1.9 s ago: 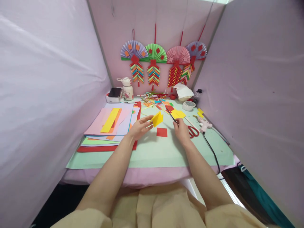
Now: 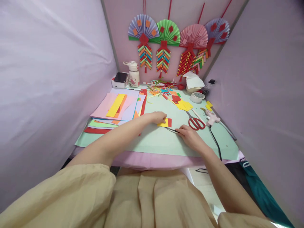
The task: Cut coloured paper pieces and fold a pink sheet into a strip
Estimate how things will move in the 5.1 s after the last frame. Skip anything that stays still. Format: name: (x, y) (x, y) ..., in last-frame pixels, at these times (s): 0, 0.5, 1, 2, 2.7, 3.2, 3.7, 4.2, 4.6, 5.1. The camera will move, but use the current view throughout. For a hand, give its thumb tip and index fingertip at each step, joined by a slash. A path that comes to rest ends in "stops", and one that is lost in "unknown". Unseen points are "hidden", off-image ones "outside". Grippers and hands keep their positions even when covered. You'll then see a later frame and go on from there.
folded yellow paper squares: (164, 124) (164, 123) (163, 122) (161, 122) (163, 127) (163, 128) (162, 126) (161, 123) (161, 121) (158, 116)
slim craft knife: (173, 130) (158, 131) (179, 115) (175, 126) (174, 130) (173, 133) (171, 133) (169, 113) (168, 112) (173, 116)
left hand: (164, 123)/(164, 122) (164, 123)/(164, 122) (162, 128)/(163, 118) (160, 117)/(159, 121) (164, 125)/(163, 125) (164, 125)/(164, 126) (163, 123)/(163, 125) (163, 133)/(160, 120) (161, 125)/(159, 119) (158, 118)/(159, 109)
right hand: (179, 133)/(174, 132) (167, 135)/(162, 135) (185, 123)/(182, 119) (182, 128)/(177, 125) (181, 131)/(176, 130) (180, 134)/(175, 132) (179, 135)/(174, 133) (171, 115)/(170, 114) (169, 113)/(167, 112) (165, 117)/(162, 115)

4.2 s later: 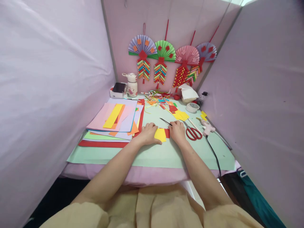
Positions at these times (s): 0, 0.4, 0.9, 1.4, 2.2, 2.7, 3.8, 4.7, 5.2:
folded yellow paper squares: (161, 134) (160, 132) (157, 126) (157, 126) (191, 103) (182, 115) stops
slim craft knife: (167, 122) (166, 122) (171, 125) (171, 125) (171, 125) (171, 125) (171, 125) (172, 109) (169, 107)
red paper square: (167, 133) (167, 133) (167, 133) (167, 133) (167, 133) (167, 133) (174, 104) (174, 109) (174, 109)
left hand: (162, 144)/(159, 130) (160, 136)/(158, 129) (158, 128)/(158, 120) (155, 130)/(158, 124) (167, 133)/(169, 133) (165, 137)/(162, 125) (161, 129)/(164, 128) (163, 132)/(164, 133) (165, 132)/(164, 134)
right hand: (169, 125)/(169, 124) (168, 124)/(165, 122) (164, 128)/(161, 125) (159, 131)/(159, 120) (194, 102)/(196, 100) (173, 123)/(172, 120) (179, 98)/(179, 99) (174, 111)/(175, 113) (160, 122)/(161, 121)

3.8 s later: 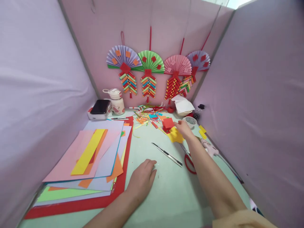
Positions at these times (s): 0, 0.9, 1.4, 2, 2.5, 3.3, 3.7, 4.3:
slim craft knife: (167, 155) (167, 129) (163, 127) stops
long yellow paper strip: (89, 151) (89, 151) (89, 151) (89, 151) (88, 152) (57, 137) (68, 142) (83, 164)
left hand: (153, 170)/(157, 165) (155, 172)/(158, 172) (158, 175)/(158, 175) (90, 160)/(83, 155) (83, 156)/(82, 152) (51, 142)/(52, 136) (63, 141)/(65, 136) (54, 167)/(55, 162)
right hand: (174, 119)/(174, 120) (169, 135)/(171, 138) (152, 153)/(153, 150) (152, 158)/(152, 154) stops

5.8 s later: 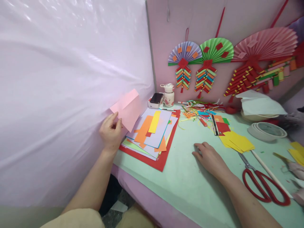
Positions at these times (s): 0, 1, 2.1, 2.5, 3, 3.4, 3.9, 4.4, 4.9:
pink paper sheet: (127, 110) (203, 165) (198, 170) (198, 167) (196, 171) (196, 174) (198, 169) stops
left hand: (120, 120)/(117, 112) (174, 185)/(183, 187) (174, 173)/(179, 175) (175, 166)/(171, 175) (170, 173)/(176, 175) (169, 177)/(182, 177) (176, 164)/(176, 171) (177, 158)/(174, 162) (178, 157)/(173, 158)

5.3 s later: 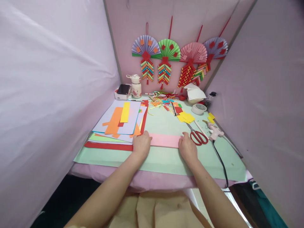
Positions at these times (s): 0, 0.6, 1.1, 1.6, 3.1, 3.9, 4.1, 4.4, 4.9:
pink paper sheet: (165, 141) (168, 154) (172, 154) (167, 134) (165, 136) stops
left hand: (151, 138)/(146, 137) (165, 196)/(163, 186) (160, 161)/(159, 159) (152, 136)/(152, 133) (151, 135)/(147, 138) stops
right hand: (183, 139)/(184, 134) (186, 152)/(185, 145) (192, 158)/(199, 146) (184, 134)/(183, 131) (182, 133)/(181, 130) (180, 135)/(180, 134) stops

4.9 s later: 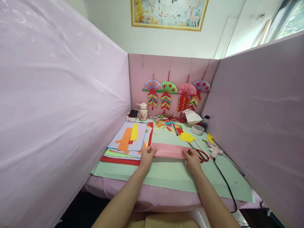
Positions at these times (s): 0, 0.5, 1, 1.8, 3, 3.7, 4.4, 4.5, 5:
pink paper sheet: (170, 151) (169, 151) (169, 150) (166, 140) (170, 149) (172, 150) (170, 150) stops
left hand: (158, 149)/(156, 151) (158, 149)/(156, 151) (157, 148)/(156, 150) (155, 141)/(154, 139) (156, 147)/(157, 141) (175, 154)/(170, 148) (175, 156)/(170, 147) stops
right hand: (183, 150)/(184, 151) (183, 150)/(184, 150) (183, 150)/(185, 149) (180, 138)/(182, 136) (183, 148)/(183, 143) (176, 147)/(175, 148) (172, 151)/(169, 147) stops

